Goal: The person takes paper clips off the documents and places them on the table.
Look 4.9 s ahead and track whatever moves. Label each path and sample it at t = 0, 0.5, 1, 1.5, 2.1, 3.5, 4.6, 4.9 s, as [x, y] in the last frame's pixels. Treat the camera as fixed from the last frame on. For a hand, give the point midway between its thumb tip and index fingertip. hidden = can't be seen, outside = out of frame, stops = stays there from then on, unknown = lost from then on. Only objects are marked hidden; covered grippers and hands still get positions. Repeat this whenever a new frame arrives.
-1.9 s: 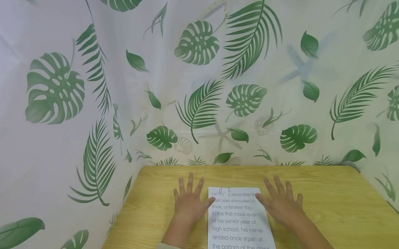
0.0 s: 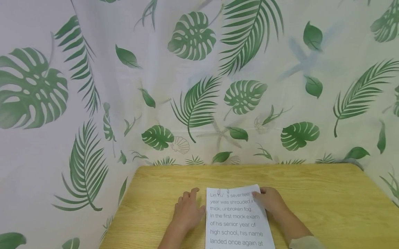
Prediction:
red paper clip: [218, 192] [218, 192] [218, 192] [217, 191] [217, 193] [216, 195] [211, 197] [208, 197]
left hand: [208, 190] [212, 186] [218, 181] [224, 186] [224, 188] [223, 191] [218, 191] [216, 191]

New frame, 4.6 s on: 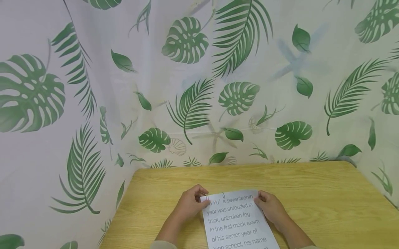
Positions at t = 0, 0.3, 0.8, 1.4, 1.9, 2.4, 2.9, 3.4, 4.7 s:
red paper clip: [208, 197] [205, 197] [202, 198] [198, 198] [195, 197] [195, 194] [193, 192] [191, 194] [192, 201]
left hand: [215, 191] [213, 191] [211, 193] [206, 192] [204, 192] [203, 189] [201, 187] [200, 188] [201, 196]

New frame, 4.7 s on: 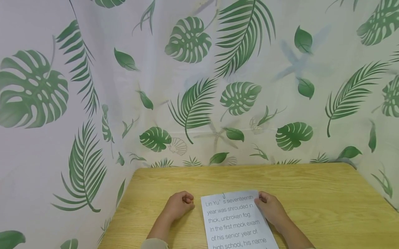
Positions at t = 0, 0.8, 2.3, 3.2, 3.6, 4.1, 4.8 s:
left hand: [201, 196] [201, 193] [225, 190] [229, 188] [229, 190] [229, 191] [227, 193]

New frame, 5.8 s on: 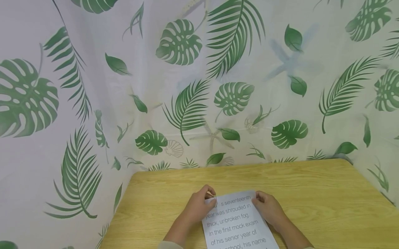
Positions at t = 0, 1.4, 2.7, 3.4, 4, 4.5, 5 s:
yellow-green paper clip: [211, 194] [207, 194] [186, 190] [182, 199] [183, 201] stops
left hand: [221, 191] [217, 192] [198, 186] [191, 194] stops

